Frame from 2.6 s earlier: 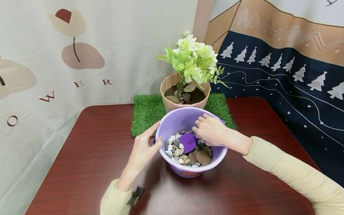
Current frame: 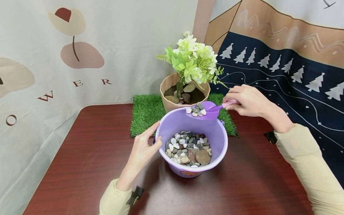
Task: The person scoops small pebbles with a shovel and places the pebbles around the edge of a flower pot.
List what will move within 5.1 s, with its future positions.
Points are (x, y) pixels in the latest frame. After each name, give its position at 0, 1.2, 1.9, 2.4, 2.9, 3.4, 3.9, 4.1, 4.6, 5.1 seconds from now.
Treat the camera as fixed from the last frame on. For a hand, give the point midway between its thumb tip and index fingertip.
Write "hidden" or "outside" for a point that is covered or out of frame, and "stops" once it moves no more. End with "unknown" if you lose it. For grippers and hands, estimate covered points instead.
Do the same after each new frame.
purple toy shovel: (211, 110) (218, 93) (219, 91) (219, 89) (216, 88) (216, 88) (205, 121) (203, 128) (203, 134) (201, 133)
scoopful of grey and white pebbles: (197, 110) (205, 94) (204, 92) (203, 94) hidden hidden hidden hidden hidden hidden
right hand: (221, 105) (228, 88) (227, 84) (228, 81) (225, 80) (228, 81) (214, 107) (206, 116) (201, 119) (199, 117)

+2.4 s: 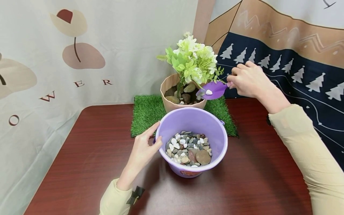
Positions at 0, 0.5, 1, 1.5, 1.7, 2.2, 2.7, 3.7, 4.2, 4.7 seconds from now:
purple toy shovel: (219, 90) (216, 88) (216, 88) (204, 121) (203, 128) (202, 134) (201, 133) (197, 144) (193, 139) (203, 122)
large reddish-brown stone: (192, 156) (192, 156) (192, 156) (192, 156) (192, 156) (192, 156) (192, 156) (189, 156) (182, 146) (190, 126)
right hand: (228, 82) (225, 81) (228, 81) (213, 107) (206, 116) (201, 119) (199, 117) (195, 133) (196, 128) (210, 115)

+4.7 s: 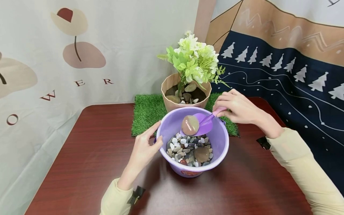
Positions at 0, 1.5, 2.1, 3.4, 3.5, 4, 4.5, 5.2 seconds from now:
purple toy shovel: (204, 122) (222, 92) (222, 90) (207, 132) (207, 135) (204, 135) (202, 140) (200, 146)
large reddish-brown stone: (190, 125) (210, 90) (194, 97) stops
large flat tan stone: (202, 154) (202, 154) (202, 154) (202, 154) (202, 154) (202, 154) (198, 157) (194, 160)
right hand: (211, 114) (230, 87) (233, 85) (209, 117) (208, 119) (205, 123) unknown

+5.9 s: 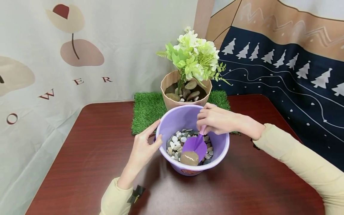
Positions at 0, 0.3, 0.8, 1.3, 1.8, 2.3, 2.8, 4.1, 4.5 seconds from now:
purple toy shovel: (197, 145) (196, 139) (206, 119) (214, 102) (221, 87) (222, 85) (220, 92) (200, 135) (197, 140)
large flat tan stone: (190, 158) (184, 151) (192, 127) (198, 105) (204, 86) (197, 90) (197, 90) hidden hidden
right hand: (197, 133) (198, 129) (212, 111) unknown

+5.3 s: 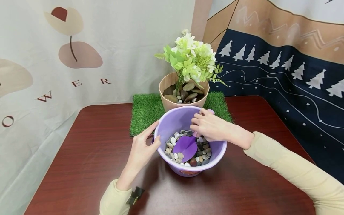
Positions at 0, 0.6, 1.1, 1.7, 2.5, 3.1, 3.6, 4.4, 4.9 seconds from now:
purple toy shovel: (188, 145) (187, 145) (188, 144) (187, 143) (195, 128) (216, 98) (222, 81) (220, 81) (219, 89)
scoopful of pale small pebbles: (179, 157) (179, 157) (180, 156) (180, 155) (186, 137) (203, 103) (208, 88) hidden hidden
right hand: (191, 132) (189, 134) (190, 132) (190, 132) (205, 119) (228, 92) (233, 74) (230, 72) (232, 80)

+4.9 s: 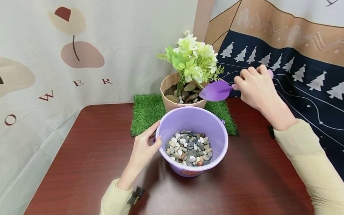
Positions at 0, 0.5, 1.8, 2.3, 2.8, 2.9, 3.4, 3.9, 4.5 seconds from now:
purple toy shovel: (221, 90) (201, 129) (189, 143) (188, 143) (189, 146) (189, 145) (188, 142) (200, 123) (219, 94)
scoopful of cream and beige pebbles: hidden hidden hidden hidden hidden (177, 155) (178, 152) (185, 127) (203, 94)
right hand: (233, 81) (208, 118) (195, 130) (190, 131) (190, 134) (191, 134) (193, 132) (208, 116) (229, 90)

